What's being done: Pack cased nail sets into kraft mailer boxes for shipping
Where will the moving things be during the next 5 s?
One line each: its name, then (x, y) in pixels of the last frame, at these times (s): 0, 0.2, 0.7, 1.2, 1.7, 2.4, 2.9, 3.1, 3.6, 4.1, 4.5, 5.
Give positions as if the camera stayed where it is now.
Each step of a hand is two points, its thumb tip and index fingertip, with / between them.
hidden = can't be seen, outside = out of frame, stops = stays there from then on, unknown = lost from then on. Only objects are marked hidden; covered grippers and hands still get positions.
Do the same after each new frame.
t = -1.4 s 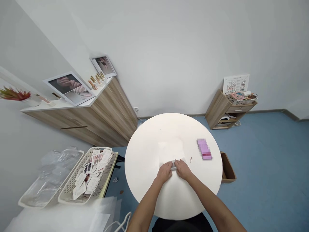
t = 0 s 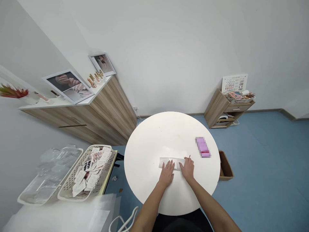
small clear nail set case: (173, 164) (173, 166) (170, 167) (168, 168) hidden hidden hidden hidden hidden hidden hidden hidden
white foam wrapping sheet: (172, 163) (172, 164) (169, 165) (167, 165) (170, 160) (171, 159) (170, 156) (169, 155) (168, 153) (168, 150) stops
left hand: (173, 172)/(176, 163) (175, 176)/(176, 165) (172, 178)/(175, 168) (160, 173)/(158, 171) (171, 170)/(174, 166) (168, 173)/(174, 163) (167, 158)/(170, 153) (165, 160)/(168, 152) (167, 167)/(170, 156) (157, 171)/(159, 165) (123, 211)/(123, 201) outside
right hand: (182, 162)/(184, 159) (185, 166)/(188, 168) (176, 170)/(174, 169) (174, 177)/(171, 170) (178, 179)/(171, 169) (177, 171)/(170, 165) (174, 157)/(170, 155) (173, 155)/(169, 152) (173, 160)/(168, 154) (171, 161)/(167, 151) (144, 178)/(141, 179) outside

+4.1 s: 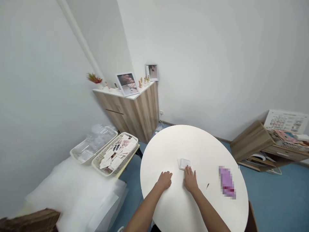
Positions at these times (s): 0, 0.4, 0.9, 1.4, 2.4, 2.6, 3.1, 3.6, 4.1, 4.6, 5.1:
kraft mailer box: hidden outside outside outside outside outside (154, 189) (171, 184) (170, 180) (167, 180) (167, 179)
left hand: (170, 181)/(173, 176) (131, 203)/(134, 194) outside outside outside outside (138, 217)/(149, 206) (160, 208)/(166, 203) (162, 210)/(169, 199) (164, 215)/(171, 197) (164, 213)/(170, 197)
right hand: (186, 177)/(184, 166) (157, 182)/(153, 181) outside outside outside outside (172, 209)/(164, 195) (184, 208)/(178, 203) (180, 202)/(178, 203) (178, 199)/(176, 197) (177, 181)/(174, 175)

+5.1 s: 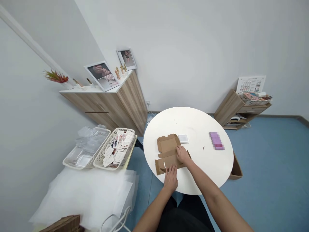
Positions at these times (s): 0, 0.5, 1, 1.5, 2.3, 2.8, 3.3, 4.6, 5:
left hand: (175, 179)/(177, 166) (175, 169)/(178, 171) (177, 163)/(178, 165) (178, 167)/(172, 150) stops

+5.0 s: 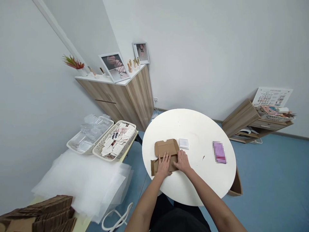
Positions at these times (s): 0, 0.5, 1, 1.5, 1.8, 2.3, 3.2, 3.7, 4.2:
white foam wrapping sheet: (183, 144) (183, 144) (183, 144) (183, 144) (183, 144) (183, 144) (183, 143) (182, 137) (172, 160)
kraft mailer box: (167, 157) (167, 156) (167, 157) (168, 156) (168, 156) (167, 155) (167, 145) (167, 145) (170, 152)
left hand: (171, 172)/(171, 154) (164, 168)/(161, 156) (152, 162)/(153, 164) (161, 164)/(161, 161) (158, 165)/(159, 160) (164, 165)/(162, 154) (167, 159)/(163, 146) (168, 159)/(163, 146) (172, 168)/(166, 152)
right hand: (174, 163)/(176, 153) (174, 175)/(170, 154) unknown

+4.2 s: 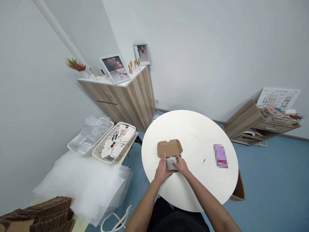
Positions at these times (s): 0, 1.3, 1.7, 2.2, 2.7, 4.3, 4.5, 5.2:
kraft mailer box: (170, 155) (172, 155) (173, 160) (174, 167) (172, 171) (170, 160) stops
right hand: (174, 163)/(175, 160) (181, 144)/(179, 144) (183, 149)/(182, 146) (186, 166)/(181, 159) (184, 180)/(181, 165) (181, 154)/(181, 155) (181, 155)/(181, 156) (184, 158)/(181, 156)

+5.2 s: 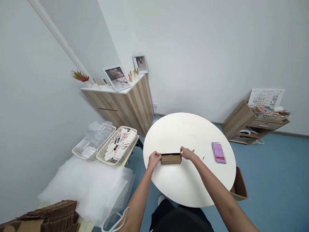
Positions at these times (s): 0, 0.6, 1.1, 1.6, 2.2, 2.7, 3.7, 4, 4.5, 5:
kraft mailer box: (171, 159) (171, 159) (170, 161) (180, 162) (278, 220) (292, 213) (248, 179) (238, 177) (225, 170) (222, 165)
left hand: (161, 155)/(160, 156) (161, 157)/(162, 155) (162, 167)/(164, 157) (171, 162)/(177, 157) (264, 217)/(275, 214) (277, 205)/(288, 200) (231, 179)/(231, 174) (229, 177)/(228, 170) (223, 167)/(216, 163) (220, 167)/(217, 164)
right hand: (184, 155)/(181, 153) (182, 158)/(179, 156) (180, 167)/(178, 154) (187, 169)/(185, 163) outside/(288, 222) (302, 228)/(299, 215) (252, 184)/(253, 182) (245, 184)/(245, 179) (233, 176)/(229, 172) (227, 173)/(225, 167)

